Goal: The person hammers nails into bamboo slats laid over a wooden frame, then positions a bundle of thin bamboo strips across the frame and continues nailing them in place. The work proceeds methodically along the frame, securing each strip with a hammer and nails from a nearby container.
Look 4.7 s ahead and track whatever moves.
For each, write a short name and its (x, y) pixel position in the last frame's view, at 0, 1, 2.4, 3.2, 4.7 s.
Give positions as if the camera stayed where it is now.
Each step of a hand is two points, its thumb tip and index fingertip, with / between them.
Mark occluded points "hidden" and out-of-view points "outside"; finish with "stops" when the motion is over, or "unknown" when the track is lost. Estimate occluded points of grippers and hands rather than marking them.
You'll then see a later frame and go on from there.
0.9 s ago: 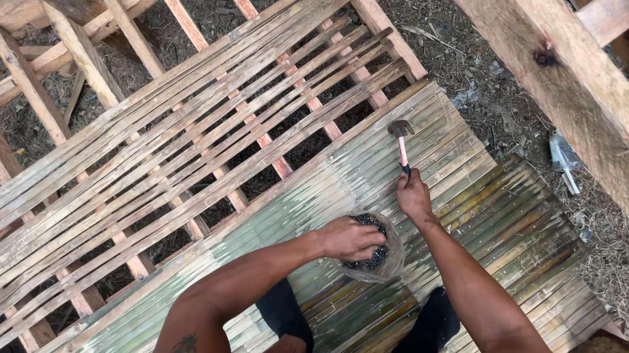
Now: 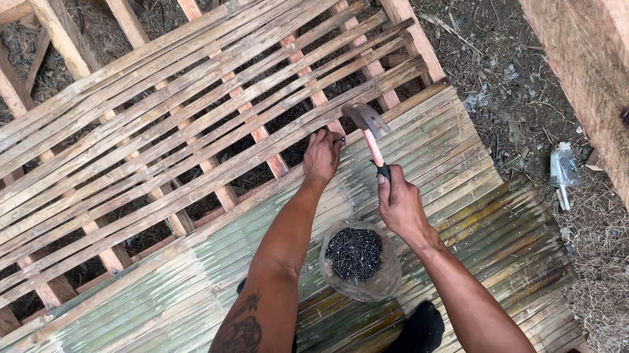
claw hammer with pink and black handle: (374, 147) (378, 141) (380, 158) (359, 156) (330, 175)
left hand: (340, 143)/(340, 139) (323, 146)/(317, 148) (371, 241)/(368, 239) (365, 226)/(365, 218) (305, 172)/(303, 166)
right hand: (381, 179)/(385, 178) (386, 175)/(388, 174) (383, 181)/(387, 179) (372, 177)/(376, 177) (356, 189)/(361, 184)

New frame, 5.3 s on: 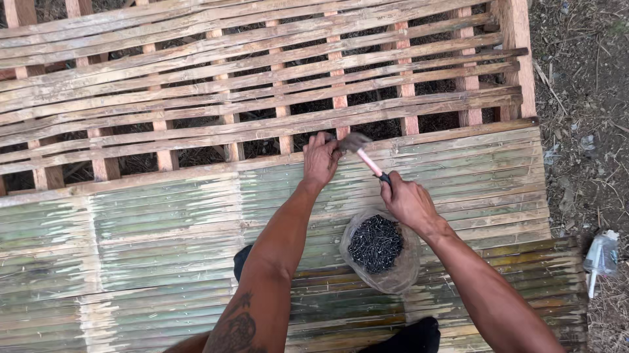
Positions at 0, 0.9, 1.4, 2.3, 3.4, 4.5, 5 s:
claw hammer with pink and black handle: (369, 162) (328, 171) (387, 169) (418, 219) (392, 153) (311, 158) (295, 158)
left hand: (341, 152)/(341, 146) (281, 150)/(276, 159) (320, 156)/(317, 142) (329, 151)/(323, 148) (381, 209)/(383, 201) (289, 154)/(288, 149) (290, 150)/(288, 147)
right hand: (384, 181)/(391, 179) (349, 179)/(362, 175) (399, 190)/(400, 187) (393, 180)/(396, 173) (399, 171)/(407, 179) (320, 185)/(326, 183) (307, 189)/(311, 185)

